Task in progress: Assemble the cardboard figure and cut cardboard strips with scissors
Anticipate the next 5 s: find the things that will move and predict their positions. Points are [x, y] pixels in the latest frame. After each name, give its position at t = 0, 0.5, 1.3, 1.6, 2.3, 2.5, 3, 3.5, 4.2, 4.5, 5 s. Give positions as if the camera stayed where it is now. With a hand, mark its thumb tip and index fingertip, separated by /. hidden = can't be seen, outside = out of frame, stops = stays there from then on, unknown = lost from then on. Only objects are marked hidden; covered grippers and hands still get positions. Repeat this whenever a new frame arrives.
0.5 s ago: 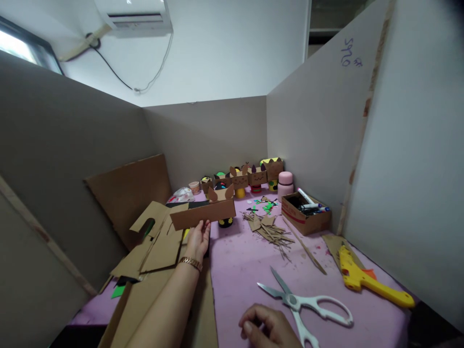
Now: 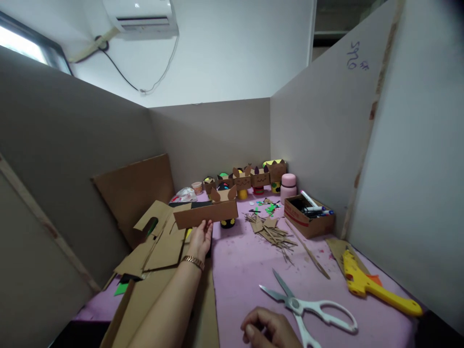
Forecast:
rectangular cardboard strip: hidden hidden [242, 332] [246, 341] outside outside outside outside outside outside outside
white-handled scissors: [298, 306] [298, 306] [298, 306] [298, 306] [298, 306] [298, 306] [300, 307] [302, 311] outside outside outside

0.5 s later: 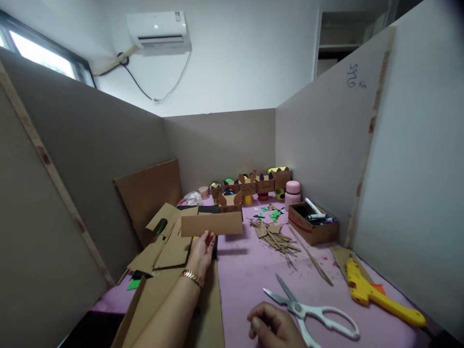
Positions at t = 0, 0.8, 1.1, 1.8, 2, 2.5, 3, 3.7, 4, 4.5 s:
rectangular cardboard strip: hidden [248, 321] [251, 330] outside outside outside [215, 345] outside outside outside
white-handled scissors: [300, 310] [300, 310] [300, 310] [300, 310] [300, 310] [302, 310] [304, 316] outside outside outside

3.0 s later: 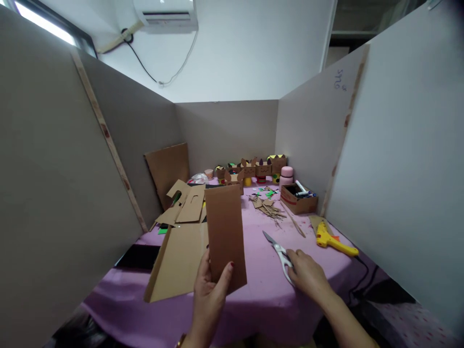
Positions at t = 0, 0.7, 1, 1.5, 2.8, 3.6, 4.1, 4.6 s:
rectangular cardboard strip: [226, 238] [215, 238] [211, 237] [212, 239] [216, 240] [215, 241] [229, 244] [233, 245]
white-handled scissors: [281, 253] [267, 289] [262, 303] [261, 302] hidden hidden hidden hidden
left hand: [229, 261]/[216, 242] [220, 254]/[206, 235] [218, 254]/[202, 233] [219, 255]/[203, 236] [214, 263]/[204, 241] [211, 263]/[203, 243] [225, 269]/[215, 246] [227, 272]/[219, 249]
right hand: [291, 266]/[286, 258] [271, 335]/[259, 291] outside/[252, 307] outside/[250, 305] unknown

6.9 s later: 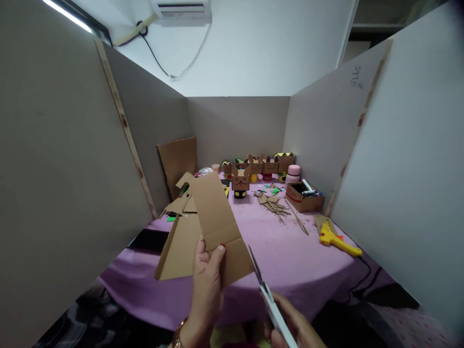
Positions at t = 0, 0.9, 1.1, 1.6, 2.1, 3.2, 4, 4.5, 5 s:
rectangular cardboard strip: [219, 227] [220, 228] [221, 229] [221, 230] [222, 231] [235, 236] [237, 251] [241, 255] [245, 262]
white-handled scissors: hidden [263, 290] [263, 289] [264, 289] [264, 289] [271, 288] [274, 288] stops
left hand: [224, 243]/[210, 225] [226, 243]/[212, 226] [226, 243]/[213, 227] [225, 245]/[212, 228] [226, 246]/[213, 229] [238, 252]/[223, 232] [240, 251]/[232, 236] [245, 255]/[233, 238] [247, 255]/[238, 243]

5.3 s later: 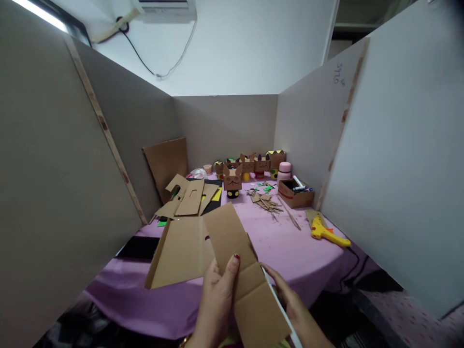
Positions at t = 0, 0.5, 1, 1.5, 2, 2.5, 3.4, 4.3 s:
rectangular cardboard strip: [239, 271] [240, 276] [246, 281] [250, 283] [249, 284] [254, 287] [259, 288] [248, 264]
white-handled scissors: [268, 280] [272, 291] [270, 282] [271, 278] [269, 278] [271, 276] [270, 264] [273, 232]
left hand: [236, 254]/[237, 246] [234, 252]/[235, 247] [239, 253]/[238, 243] [245, 258]/[243, 250] [238, 250]/[238, 245] [243, 255]/[240, 246] [248, 254]/[248, 246] [242, 232]/[243, 230]
right hand: [263, 318]/[258, 265] [267, 319]/[260, 265] [267, 312]/[260, 259] [270, 299]/[261, 255] [269, 309]/[260, 258] [272, 296]/[261, 256] [266, 287]/[261, 246] [280, 234]/[280, 228]

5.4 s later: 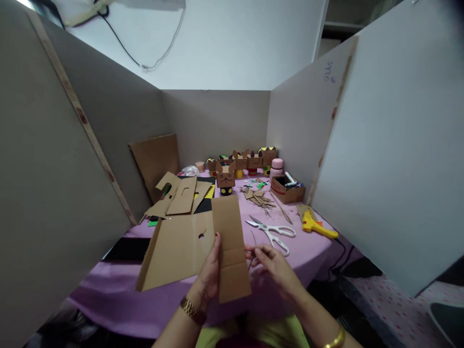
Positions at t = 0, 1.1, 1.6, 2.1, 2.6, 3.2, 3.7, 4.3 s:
rectangular cardboard strip: [231, 247] [242, 209] [231, 221] [216, 226] [227, 231] [229, 233] [223, 234] [214, 230]
thin curved cardboard sliver: [254, 249] [255, 258] [271, 267] stops
left hand: [224, 235]/[248, 248] [252, 274]/[247, 251] [211, 228]/[188, 219] [226, 233]/[226, 234] [222, 232]/[228, 233] [236, 245]/[235, 239] [231, 245]/[227, 237] [220, 244]/[217, 236]
right hand: [254, 251]/[250, 253] [273, 218]/[274, 212] [268, 222]/[266, 221] [255, 244]/[250, 249] [246, 266]/[244, 270] [246, 266]/[239, 282] [273, 246]/[271, 234] [275, 238]/[276, 230]

